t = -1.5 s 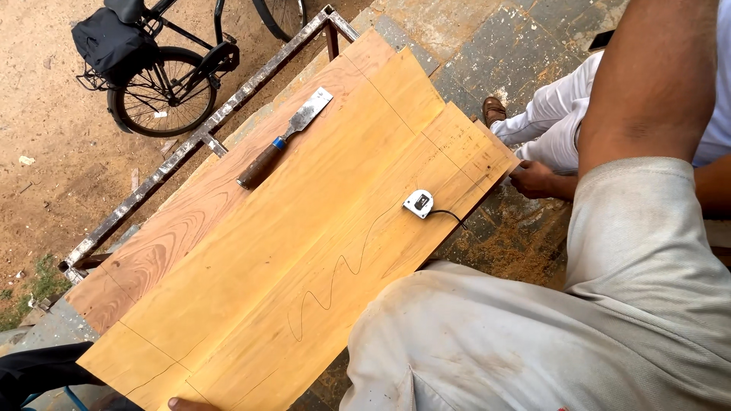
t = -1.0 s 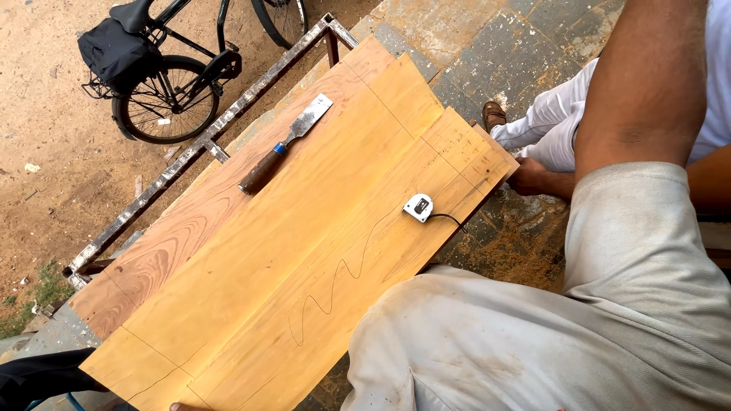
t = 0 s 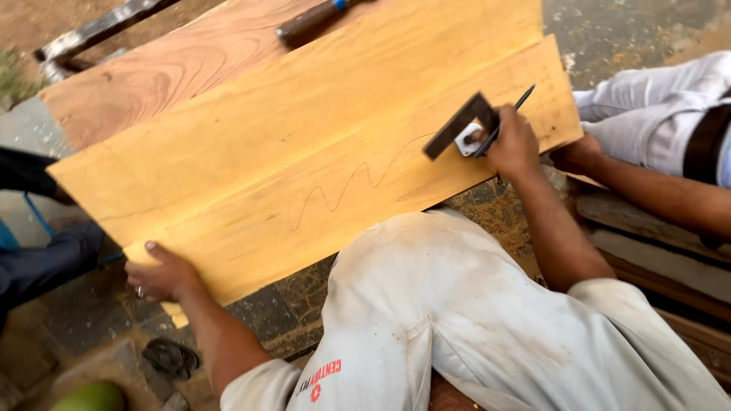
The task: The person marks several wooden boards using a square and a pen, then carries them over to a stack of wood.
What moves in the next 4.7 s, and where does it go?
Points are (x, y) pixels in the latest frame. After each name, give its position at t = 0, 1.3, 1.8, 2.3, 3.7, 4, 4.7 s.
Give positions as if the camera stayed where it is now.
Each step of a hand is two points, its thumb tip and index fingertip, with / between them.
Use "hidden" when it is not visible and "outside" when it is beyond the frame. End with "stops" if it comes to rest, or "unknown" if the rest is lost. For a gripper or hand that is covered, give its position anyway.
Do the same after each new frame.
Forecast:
yellow wooden board with zigzag mark: (354, 186) (353, 185) (367, 172) (356, 187) (340, 203) (332, 234) (342, 277)
dark metal try square: (471, 112) (398, 9) stops
white tape measure: (471, 139) (361, 74) stops
black pen with blue end: (505, 119) (468, 12) (544, 90) (560, 82) hidden hidden (515, 236)
right hand: (477, 127)/(498, 115) (443, 33)/(462, 7) (519, 89)/(554, 75) (533, 75)/(567, 71) unknown

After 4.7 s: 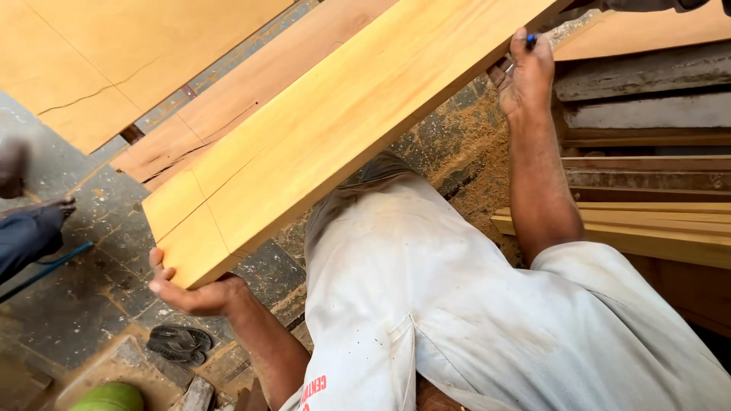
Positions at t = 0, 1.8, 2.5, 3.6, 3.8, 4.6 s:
yellow wooden board with zigzag mark: (354, 120) (346, 84) (404, 74) (347, 47) stops
black pen with blue end: (531, 41) hidden outside outside outside outside
left hand: (146, 289)/(167, 269) (10, 303)/(57, 254) (45, 306)/(82, 281) (161, 208)/(144, 248) (187, 212)/(215, 232) (196, 210)/(200, 197)

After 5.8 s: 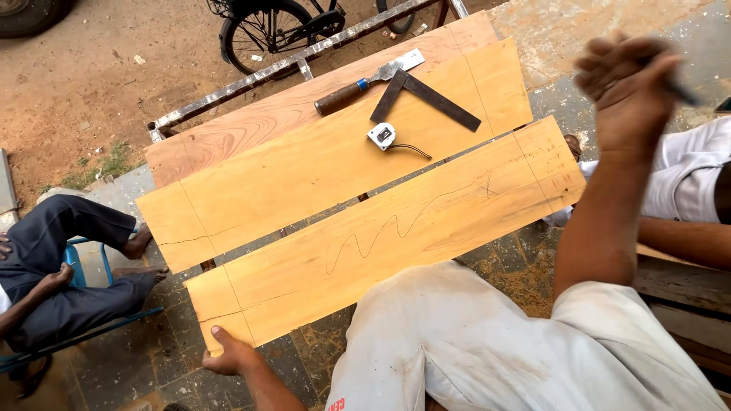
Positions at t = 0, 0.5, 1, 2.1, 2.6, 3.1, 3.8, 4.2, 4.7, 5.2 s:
black pen with blue end: (676, 87) (534, 149) (553, 127) (510, 163) (510, 163) (509, 163) (511, 163) (512, 162) (596, 96) (530, 141)
right hand: (662, 63)/(623, 57) (511, 149)/(534, 139) (548, 109)/(558, 110) (491, 164)/(507, 152) (490, 164)/(505, 156) (490, 164)/(505, 155) (491, 163)/(508, 152) (493, 163)/(509, 152) (558, 112)/(598, 87) (506, 183)/(475, 134)

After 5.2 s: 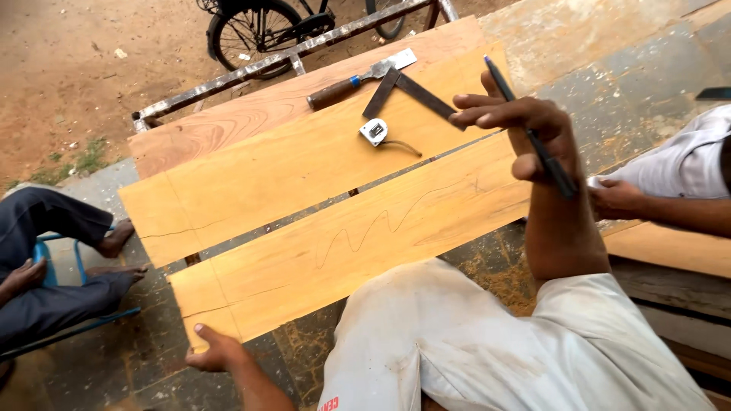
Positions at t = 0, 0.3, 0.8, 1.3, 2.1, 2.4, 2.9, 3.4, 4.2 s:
black pen with blue end: (529, 128) (457, 166) (445, 206) (449, 209) (546, 128) (539, 125) stops
left hand: (196, 325)/(191, 345) (197, 325)/(194, 344) (208, 326)/(187, 353) (245, 312)/(255, 301) (283, 302)/(286, 285) (283, 301)/(288, 284) (285, 298)/(291, 288) (285, 299)/(290, 291) (287, 300)/(290, 295)
right hand: (505, 169)/(476, 121) (434, 177)/(441, 158) (430, 209)/(440, 198) (432, 213)/(445, 191) (530, 120)/(546, 125) stops

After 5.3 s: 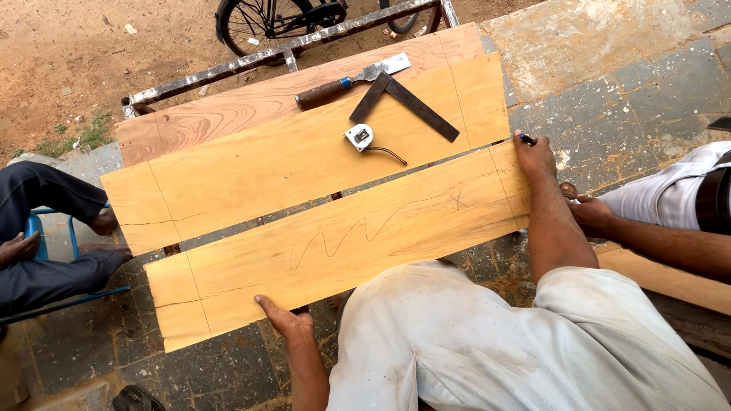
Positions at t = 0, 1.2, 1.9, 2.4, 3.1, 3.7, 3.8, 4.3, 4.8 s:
yellow wooden board with zigzag mark: (345, 237) (346, 238) (345, 242) (360, 238) (356, 231) (359, 230) (359, 232) (333, 236) (339, 236)
black pen with blue end: (528, 139) (529, 140) (575, 116) (496, 147) (364, 199) (545, 124) (546, 122) (544, 122) (543, 132)
left hand: (256, 299)/(262, 293) (258, 299)/(264, 295) (256, 302)/(265, 296) (260, 299)/(271, 289) (281, 295)/(296, 289) (270, 295)/(282, 288) (269, 295)/(281, 287) (260, 300)/(272, 286) (260, 298)/(270, 283)
right hand: (517, 132)/(538, 142) (518, 133)/(537, 144) (546, 106)/(577, 106) (619, 78)/(613, 69) (349, 202)/(335, 203) (534, 121)/(533, 130) (533, 120)/(532, 132) (529, 120)/(518, 131) (527, 128)/(524, 138)

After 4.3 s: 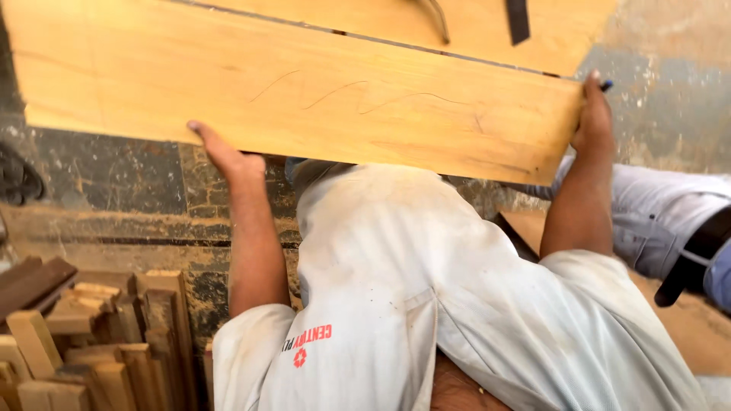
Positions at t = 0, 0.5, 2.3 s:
left hand: (187, 128)/(208, 115) (187, 125)/(206, 111) (231, 118)/(247, 115)
right hand: (595, 73)/(570, 78) (588, 82)/(571, 90) outside

